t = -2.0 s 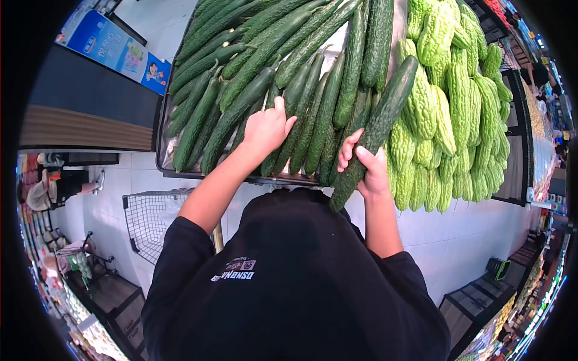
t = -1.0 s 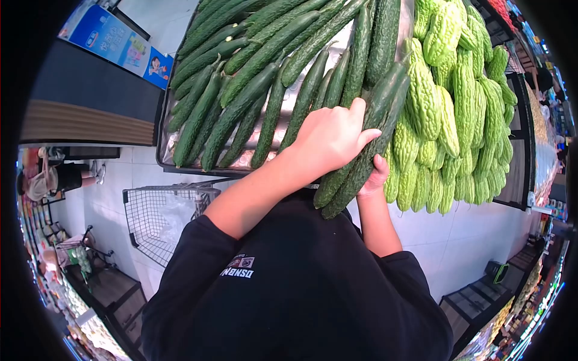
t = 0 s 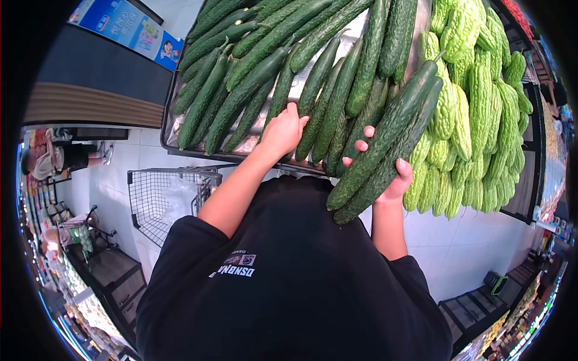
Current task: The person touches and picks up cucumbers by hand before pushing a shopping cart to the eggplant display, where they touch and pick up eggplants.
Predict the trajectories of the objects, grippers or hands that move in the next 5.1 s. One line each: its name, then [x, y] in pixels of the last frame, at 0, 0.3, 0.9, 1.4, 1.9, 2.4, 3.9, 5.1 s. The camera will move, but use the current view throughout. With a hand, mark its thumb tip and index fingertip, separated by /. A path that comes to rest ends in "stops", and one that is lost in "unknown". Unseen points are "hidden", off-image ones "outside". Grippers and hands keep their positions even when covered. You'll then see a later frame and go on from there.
thick dark green cucumber: [396, 153] [396, 152] [396, 144] [392, 142] [386, 140] [368, 133] [363, 120] [375, 127]
long dark green cucumber: [383, 135] [382, 133] [382, 125] [376, 122] [370, 120] [350, 98] [340, 88] [292, 92]
slender dark green cucumber: [310, 90] [309, 90] [309, 92] [305, 91] [304, 91] [292, 87] stops
left hand: [306, 118]/[292, 114] [304, 119]/[290, 115] [305, 118]/[294, 97] [304, 117]/[292, 96] [305, 118]/[295, 97] [345, 131]/[333, 87] [334, 133]/[324, 100] [291, 119]/[276, 101]
right hand: [404, 163]/[370, 127] [405, 161]/[370, 125] [405, 151]/[365, 117] [397, 149]/[362, 115] [389, 143]/[359, 112] [366, 127]/[346, 93] [346, 122]/[353, 81] [356, 129]/[369, 89]

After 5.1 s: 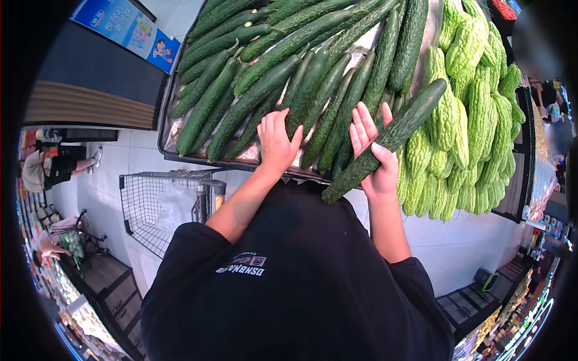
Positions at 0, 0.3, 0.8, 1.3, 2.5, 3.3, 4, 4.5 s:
thick dark green cucumber: [387, 141] [386, 131] [386, 114] [351, 101] [326, 106] [344, 99] stops
tapered dark green cucumber: hidden hidden hidden hidden hidden [375, 132] [378, 142] [407, 158]
left hand: [301, 128]/[286, 109] [294, 127]/[276, 107] [345, 162]/[340, 128] [336, 151]/[323, 122] [308, 175]/[303, 138] [338, 178]/[336, 164] [359, 159]/[359, 152] [388, 133]/[391, 149]

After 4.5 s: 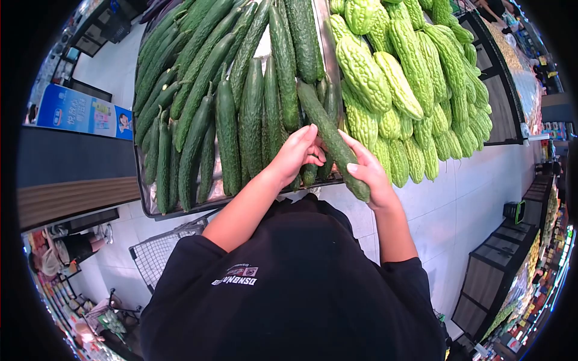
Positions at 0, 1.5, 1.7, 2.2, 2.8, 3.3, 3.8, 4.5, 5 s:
tapered dark green cucumber: [332, 141] [246, 148] [245, 150] [212, 162] [191, 164] [196, 165] [211, 167] [211, 169] [249, 155]
bumpy dark green cucumber: [284, 69] [285, 67] [295, 75] [238, 141] [216, 156] [215, 163] [228, 165] [229, 166] [267, 149]
slim stemmed green cucumber: [272, 110] [272, 110] [272, 110] [272, 110] [272, 110] [267, 118] [282, 120] [289, 117] [291, 110]
left hand: [310, 124]/[325, 136] [247, 145]/[259, 147] [243, 143]/[259, 145] [195, 160]/[206, 118] [182, 168]/[183, 125] [180, 170]/[200, 129] [192, 161]/[225, 134] [203, 162]/[225, 134] [254, 155]/[273, 129]
right hand: [347, 167]/[336, 135] [281, 95]/[298, 58] [292, 103]/[322, 64] [256, 173]/[275, 111] [275, 137]/[293, 103] [265, 131]/[282, 93] [280, 130]/[293, 91] [285, 130]/[299, 89] [273, 183]/[287, 129]

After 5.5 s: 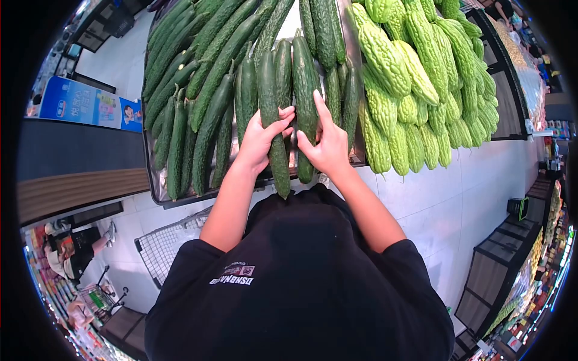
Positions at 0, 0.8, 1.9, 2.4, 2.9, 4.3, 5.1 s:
tapered dark green cucumber: [273, 126] [258, 128] [346, 100] [341, 101] [346, 95] stops
green cucumber with curly stem: [176, 149] [176, 149] [176, 149] [176, 149] [176, 149] [176, 149] [151, 126]
left hand: [287, 120]/[284, 110] [272, 126]/[268, 116] [322, 118]/[323, 112] [321, 122]/[324, 120] [329, 126]/[332, 128] [234, 136]/[235, 136] [177, 154]/[172, 143]
right hand: [301, 135]/[319, 90] [286, 128]/[288, 94] [334, 128]/[353, 127] [332, 122]/[352, 124] [334, 115]/[353, 119] [339, 133]/[352, 145] [286, 154]/[292, 152]

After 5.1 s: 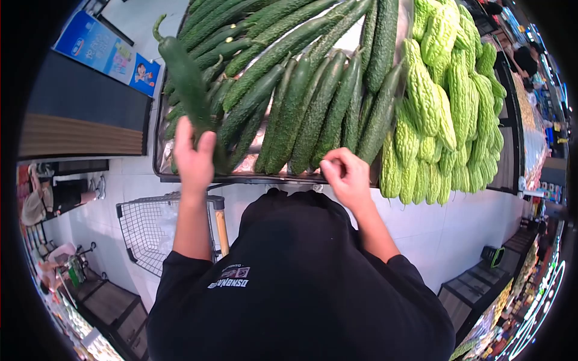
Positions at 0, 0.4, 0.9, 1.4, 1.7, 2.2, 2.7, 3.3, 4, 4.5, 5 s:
green cucumber with curly stem: [191, 92] [341, 108] [313, 102] [200, 110] [204, 108] [203, 105] [200, 111] [200, 123] stops
wire shopping cart: [161, 231] [161, 231] [161, 231] [161, 231] [161, 231] [161, 231] [161, 231] [177, 247] [175, 255] [167, 254] [157, 243]
left hand: [213, 131]/[207, 118] [341, 151]/[337, 136] [300, 151]/[293, 128] [200, 131]/[188, 118] [204, 128]/[192, 116] [200, 129]/[188, 117] [203, 131]/[185, 122] [177, 268]/[168, 272] [213, 298]/[218, 297] [191, 299]/[194, 298] [163, 292]/[166, 291]
right hand: [322, 163]/[328, 161] [315, 174]/[332, 154] [293, 175]/[300, 154] [275, 175]/[276, 159] [269, 179]/[270, 166] [270, 187]/[267, 175] [293, 195]/[290, 181] [276, 220]/[268, 206] [232, 241]/[219, 239] [221, 272]/[222, 268] [217, 279]/[218, 273]

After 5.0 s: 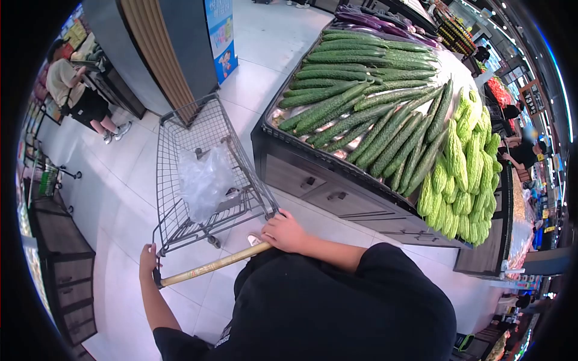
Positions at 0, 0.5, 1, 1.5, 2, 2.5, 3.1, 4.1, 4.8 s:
large curved green cucumber: [349, 122] [349, 122] [349, 122] [349, 122] [349, 122] [349, 122] [349, 122] [366, 123] [383, 127]
wire shopping cart: [204, 180] [212, 164] [200, 144] [203, 129] [213, 114] [222, 99] [229, 100] stops
left hand: [153, 243]/[153, 247] [146, 226]/[146, 235] [128, 186]/[128, 194] [132, 151]/[130, 158] [140, 123]/[138, 130] [157, 100]/[155, 98] [232, 115]/[230, 113] [267, 113]/[269, 110] [356, 140]/[356, 128]
right hand: [265, 239]/[267, 234] [254, 223]/[257, 212] [227, 197]/[230, 191] [218, 172]/[224, 165] [217, 145]/[226, 141] [220, 126]/[228, 122] [347, 122]/[370, 120] [353, 121]/[382, 119] [376, 115]/[398, 119]

